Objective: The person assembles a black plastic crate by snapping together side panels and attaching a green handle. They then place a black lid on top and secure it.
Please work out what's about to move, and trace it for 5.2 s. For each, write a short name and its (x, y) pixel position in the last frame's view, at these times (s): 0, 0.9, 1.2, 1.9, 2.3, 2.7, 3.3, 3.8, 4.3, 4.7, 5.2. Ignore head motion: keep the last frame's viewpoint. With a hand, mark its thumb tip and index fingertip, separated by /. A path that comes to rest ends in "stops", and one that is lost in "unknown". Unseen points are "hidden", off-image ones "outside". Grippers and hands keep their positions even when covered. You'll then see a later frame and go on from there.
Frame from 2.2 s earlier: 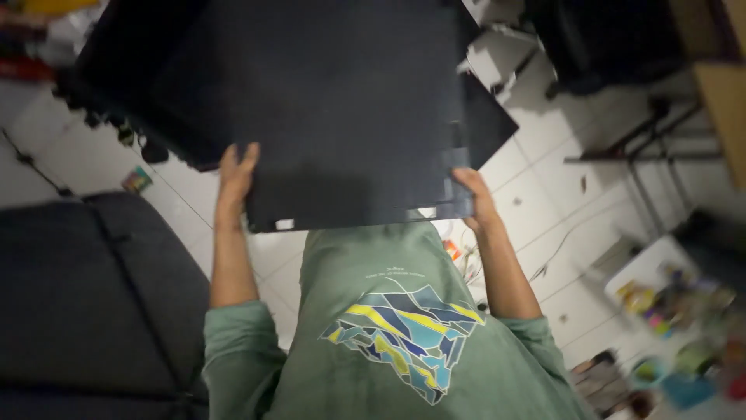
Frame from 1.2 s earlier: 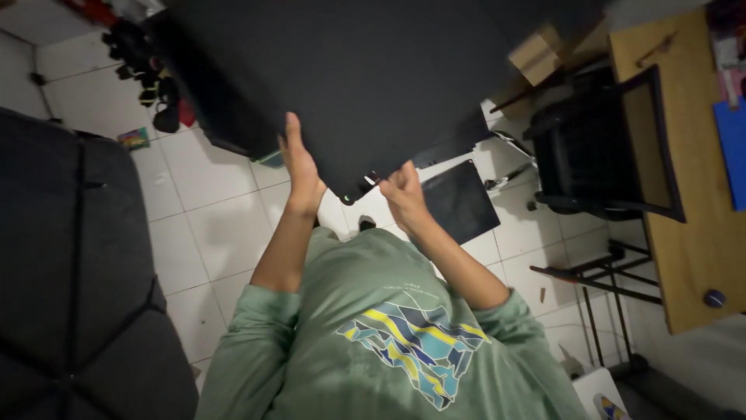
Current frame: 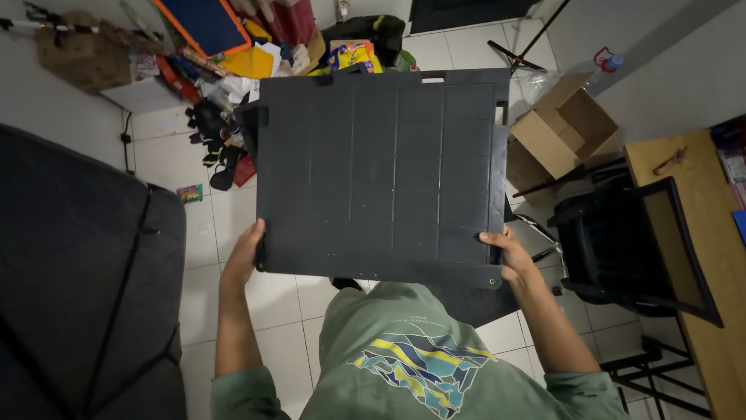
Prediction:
black plastic lid panel: (382, 177) (351, 183) (351, 173) (348, 152) (346, 151) (348, 151) (353, 151) (347, 148) (347, 151) (351, 154) (335, 165)
left hand: (259, 219)/(272, 221) (280, 238)/(281, 244) (285, 233)/(288, 240) (285, 222)/(287, 222) (280, 221)/(278, 221) (284, 222)/(281, 221) (286, 230)/(285, 228) (285, 227)/(285, 226) (282, 230)/(284, 228) (289, 234)/(289, 232) (278, 243)/(277, 243)
right hand: (483, 236)/(474, 222) (442, 181)/(441, 192) (439, 169)/(440, 184) (430, 143)/(432, 158) (430, 143)/(432, 159) (430, 144)/(433, 161) (431, 143)/(433, 157) (429, 142)/(433, 155) (428, 145)/(430, 157) (429, 147)/(433, 160) (425, 169)/(424, 173)

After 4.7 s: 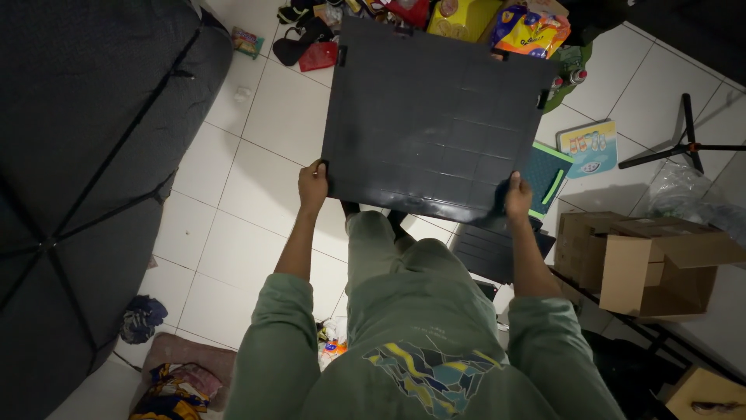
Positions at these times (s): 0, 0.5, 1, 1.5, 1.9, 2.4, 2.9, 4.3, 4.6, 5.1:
black plastic lid panel: (434, 123) (409, 122) (399, 116) (397, 114) (401, 117) (408, 119) (414, 118) (378, 88) (374, 67) (379, 28)
left hand: (322, 165)/(321, 161) (305, 166)/(303, 163) (301, 166)/(304, 164) (298, 163)/(305, 166) (301, 167)/(303, 164) (307, 160)/(307, 156) (308, 152)/(306, 150) (285, 137)/(280, 131) (276, 93)/(265, 83) outside
right hand: (516, 168)/(507, 180) (493, 183)/(489, 186) (486, 188)/(480, 189) (484, 192)/(480, 191) (485, 192)/(482, 191) (488, 195)/(486, 191) (488, 198)/(486, 193) (377, 165)/(387, 152) (365, 148)/(369, 142) (365, 24)/(366, 20)

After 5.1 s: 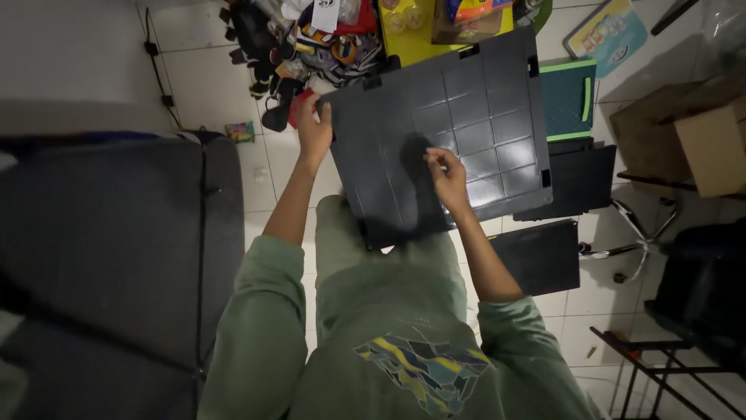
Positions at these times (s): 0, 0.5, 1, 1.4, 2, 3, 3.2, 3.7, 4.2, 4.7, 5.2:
black plastic lid panel: (441, 140) (455, 122) (459, 114) (455, 118) (461, 113) (469, 116) (457, 134) (451, 136) (444, 136) (435, 136) (433, 138)
left hand: (328, 105)/(318, 95) (368, 71)/(362, 84) (374, 75)/(364, 83) (379, 80)/(368, 92) (380, 75)/(374, 88) (383, 74)/(373, 80) (382, 83)/(374, 85) (443, 43)/(429, 54) (447, 42)/(442, 51) (446, 51)/(447, 52) (451, 58)/(439, 61)
right hand: (431, 156)/(429, 149) (366, 123)/(366, 104) (337, 117)/(356, 89) (323, 128)/(358, 87) (327, 124)/(360, 80) (336, 118)/(361, 84) (386, 98)/(401, 72) (504, 51)/(512, 43) (472, 36)/(480, 27) (454, 57)/(461, 48) (454, 56)/(463, 46)

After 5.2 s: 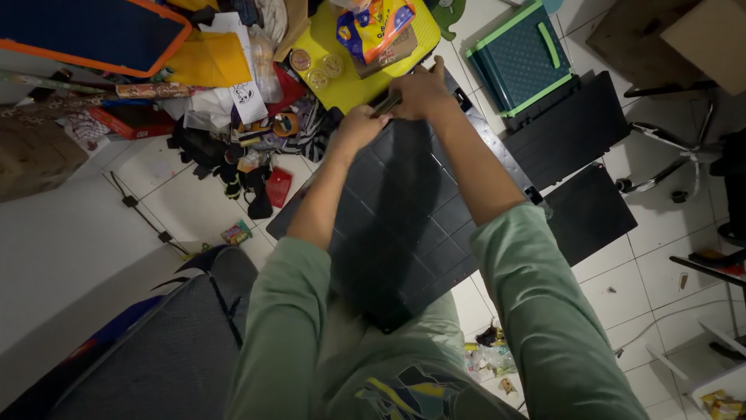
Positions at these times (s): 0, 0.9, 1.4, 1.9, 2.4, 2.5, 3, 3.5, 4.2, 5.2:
left hand: (389, 117)/(379, 120) (371, 117)/(366, 119) (368, 103)/(362, 113) (373, 109)/(372, 110) (375, 119)/(381, 118) (377, 118)/(379, 122) (378, 123)/(381, 113) (378, 124)/(385, 109) (385, 105)/(376, 120) (397, 111)/(397, 113)
right hand: (389, 118)/(394, 101) (388, 116)/(391, 101) (377, 112)/(394, 95) (390, 113)/(399, 103) (386, 130)/(408, 103) (386, 129)/(409, 101) (386, 128)/(406, 98) (388, 125)/(408, 97) (398, 129)/(410, 101) (405, 132)/(412, 108)

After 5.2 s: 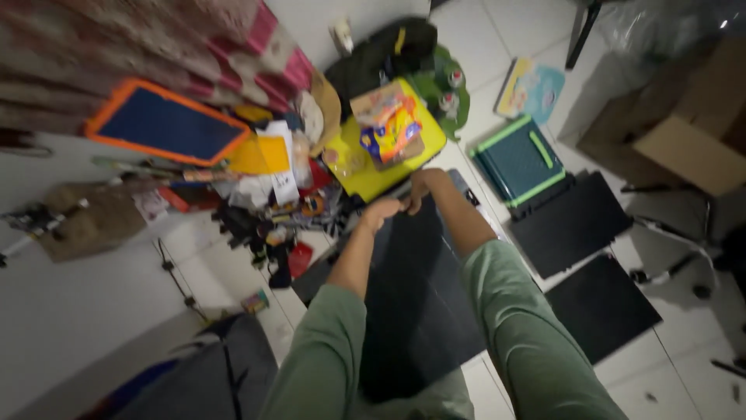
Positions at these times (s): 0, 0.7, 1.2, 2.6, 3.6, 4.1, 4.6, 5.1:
black plastic lid panel: (408, 286) (408, 287) (417, 288) (396, 248) (383, 244) (397, 243) (399, 247) (375, 238)
left hand: (407, 203)/(407, 205) (409, 200)/(400, 208) (413, 206)/(403, 213) (423, 143)/(412, 147) (277, 252)/(264, 249) (281, 247)/(283, 246) (286, 248)/(285, 250) (283, 274)/(299, 287)
right hand: (414, 218)/(419, 203) (418, 212)/(424, 193) (420, 211)/(427, 192) (455, 170)/(450, 171) (397, 208)/(397, 192) (314, 262)/(305, 241) (321, 261)/(316, 239) (493, 245)/(505, 235)

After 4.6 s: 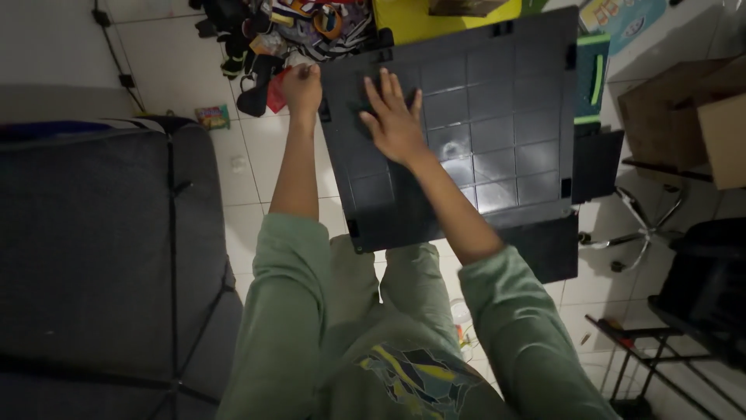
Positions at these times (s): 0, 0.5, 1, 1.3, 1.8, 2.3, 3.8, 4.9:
black plastic lid panel: (452, 134) (430, 109) (452, 103) (447, 91) (449, 98) (492, 103) (492, 103) hidden
left hand: (315, 65)/(312, 66) (302, 100)/(315, 123) (344, 116)/(331, 108) (529, 232)/(527, 216) (548, 179)/(538, 172) (383, 195)/(373, 183) (523, 196)/(524, 194) (559, 147)/(561, 129)
right hand: (363, 114)/(367, 79) (556, 185)/(571, 178) (573, 174)/(569, 168) (575, 157)/(566, 148) (587, 160)/(579, 152) (607, 192)/(602, 184) (541, 210)/(539, 198) (619, 359)/(613, 354)

